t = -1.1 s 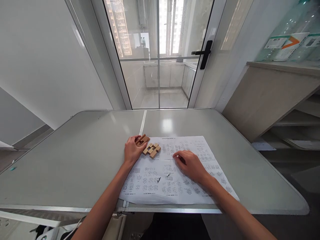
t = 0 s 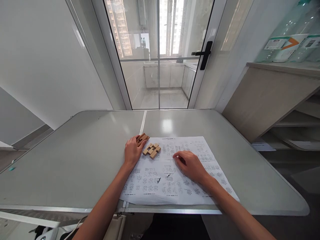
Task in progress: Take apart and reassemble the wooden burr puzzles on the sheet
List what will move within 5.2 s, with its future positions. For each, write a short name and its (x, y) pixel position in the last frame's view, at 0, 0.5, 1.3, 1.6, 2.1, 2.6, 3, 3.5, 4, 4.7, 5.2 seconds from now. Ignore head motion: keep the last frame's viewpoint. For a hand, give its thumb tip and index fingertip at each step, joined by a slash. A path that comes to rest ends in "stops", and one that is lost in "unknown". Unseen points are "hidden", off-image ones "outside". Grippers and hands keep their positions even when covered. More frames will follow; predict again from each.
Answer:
dark wooden slat with oval slot: (143, 139) (139, 138) (139, 137) (139, 135) (158, 155) (181, 166) (196, 169) (195, 171) (193, 173) (198, 170) (193, 170)
dark notched wooden slat: (141, 137) (138, 136) (137, 136) (137, 134) (150, 137) (163, 142) (175, 161) (182, 170) (181, 171) (179, 168) (183, 173)
dark notched wooden slat: hidden hidden hidden hidden (147, 137) (161, 143) hidden hidden hidden (170, 170) (170, 170)
left hand: (145, 140)/(141, 136) (140, 138)/(138, 136) (140, 138)/(139, 135) (138, 136)/(136, 131) (152, 138)/(150, 133) (165, 143)/(166, 151) (176, 162)/(174, 164) (180, 171)/(183, 170) (181, 172)/(184, 169) (176, 170)/(177, 167) (181, 174)/(183, 171)
right hand: (177, 157)/(174, 160) (177, 157)/(174, 160) (177, 157)/(174, 160) (177, 157)/(174, 160) (175, 157)/(172, 159) (188, 160)/(183, 166) (205, 166)/(199, 169) (206, 169)/(199, 171) (203, 171)/(196, 173) (202, 173)/(197, 176) (196, 175)/(193, 179)

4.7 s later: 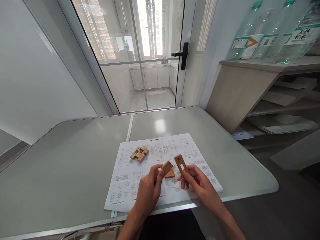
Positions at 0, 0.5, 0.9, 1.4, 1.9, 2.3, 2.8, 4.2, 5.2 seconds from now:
dark wooden slat with oval slot: (182, 169) (178, 170) (178, 169) (177, 168) (176, 167) (175, 171) (178, 166) (178, 166) (177, 168)
dark notched wooden slat: (165, 169) (170, 174) (171, 174) (168, 175) (168, 176) (166, 179) (168, 178) (170, 174) (171, 175)
left hand: (162, 172)/(164, 169) (167, 176)/(170, 172) (167, 176)/(170, 171) (171, 181)/(169, 172) (171, 180)/(169, 172) (172, 181)/(170, 173) (172, 181)/(170, 172) (173, 179)/(175, 181) (173, 179)/(176, 181)
right hand: (185, 172)/(182, 174) (180, 175)/(179, 179) (180, 176)/(182, 179) (180, 177)/(175, 169) (180, 177)/(175, 166) (182, 177)/(175, 166) (184, 174)/(178, 163) (183, 176)/(177, 164) (184, 176)/(176, 168)

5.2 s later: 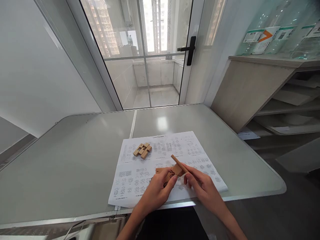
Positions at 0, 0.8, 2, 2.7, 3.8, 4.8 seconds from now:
dark notched wooden slat: (174, 172) (175, 174) (175, 174) (177, 174) (179, 169) (187, 166)
left hand: (177, 176)/(179, 178) (178, 180)/(174, 187) (178, 179)/(176, 186) (179, 180)/(178, 184) (179, 173)/(180, 183) (168, 170)/(166, 176)
right hand: (187, 173)/(179, 164) (188, 177)/(181, 167) (188, 180)/(180, 168) (187, 180)/(180, 170) (186, 178)/(181, 175) (193, 163)/(193, 181)

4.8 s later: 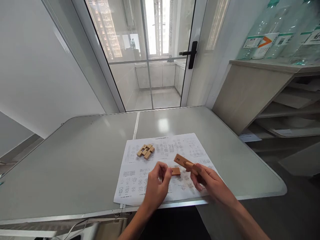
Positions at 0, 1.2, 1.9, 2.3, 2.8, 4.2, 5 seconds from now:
dark wooden slat with oval slot: (186, 163) (149, 174) (149, 175) (150, 176) (149, 183) (147, 189) (148, 202)
dark notched wooden slat: (189, 166) (155, 180) (155, 184) (156, 186) (152, 201) (146, 206) (146, 221)
dark notched wooden slat: (174, 171) (168, 172) (177, 176) (176, 178) (161, 183) (145, 193) (142, 210)
left hand: (171, 169)/(169, 176) (145, 168)/(148, 177) (145, 170)/(148, 179) (146, 171)/(148, 179) (147, 174)/(152, 186) (146, 174)/(154, 184) (151, 184)/(154, 197)
right hand: (195, 163)/(195, 181) (173, 177)/(172, 175) (178, 167)/(179, 175) (174, 172)/(175, 182) (161, 178)/(156, 181) (152, 190)/(157, 190) (154, 208)/(159, 209)

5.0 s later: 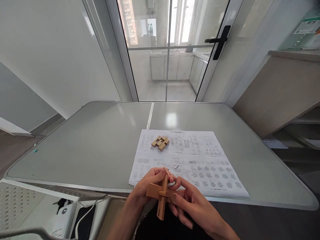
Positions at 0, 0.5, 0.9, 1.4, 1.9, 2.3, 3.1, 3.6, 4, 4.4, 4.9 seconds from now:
dark wooden slat with oval slot: (165, 186) (198, 177) (207, 153) (215, 135) stops
dark notched wooden slat: (162, 202) (197, 184) (207, 156) (214, 136) stops
dark notched wooden slat: (159, 192) (194, 177) (205, 153) (213, 135) stops
pale notched wooden block: (156, 141) (156, 141) (156, 141) (156, 141) (156, 141) (156, 141) (162, 149) (165, 149) (174, 157) (173, 157) (171, 160)
pale notched wooden block: (161, 141) (161, 141) (161, 141) (161, 141) (161, 141) (161, 141) (167, 147) (168, 148) (178, 156) stops
pale notched wooden block: (163, 144) (163, 144) (163, 144) (163, 144) (163, 144) (163, 144) (172, 150) (173, 148) (184, 155) (185, 156) (188, 158)
left hand: (167, 170)/(168, 183) (149, 160)/(151, 166) (151, 162)/(152, 168) (151, 163)/(152, 169) (152, 163)/(152, 169) (163, 150)/(156, 140) (170, 161)/(165, 137) (175, 158)/(170, 146) (184, 170)/(179, 150) (176, 168)/(173, 151) (174, 171)/(169, 152)
right hand: (171, 192)/(173, 194) (208, 177)/(208, 187) unknown

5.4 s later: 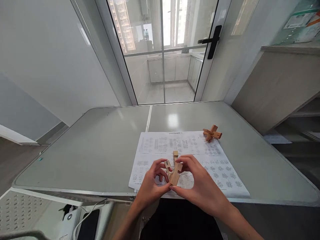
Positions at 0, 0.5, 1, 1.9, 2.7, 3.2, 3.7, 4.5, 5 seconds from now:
pale notched wooden block: (169, 169) (169, 170) (168, 169) (165, 170) (163, 170) (163, 180) (164, 181) (167, 177) (166, 176)
pale notched wooden block: (176, 173) (180, 169) (173, 166) (173, 180) (170, 178) (169, 175) (170, 175) (162, 174) (161, 172)
left hand: (172, 184)/(169, 161) (173, 180)/(166, 160) (172, 178)/(165, 160) (163, 168)/(166, 172) (163, 165)/(166, 172) (167, 169)/(169, 175) (168, 171)/(171, 176) (169, 178)/(169, 166) (173, 185)/(169, 166)
right hand: (173, 185)/(174, 165) (172, 168)/(178, 173) (179, 165)/(175, 177) (171, 170)/(174, 187) (175, 178)/(168, 176) (172, 178)/(173, 173) (172, 176)/(173, 173) (167, 167)/(169, 167) (167, 166)/(169, 167)

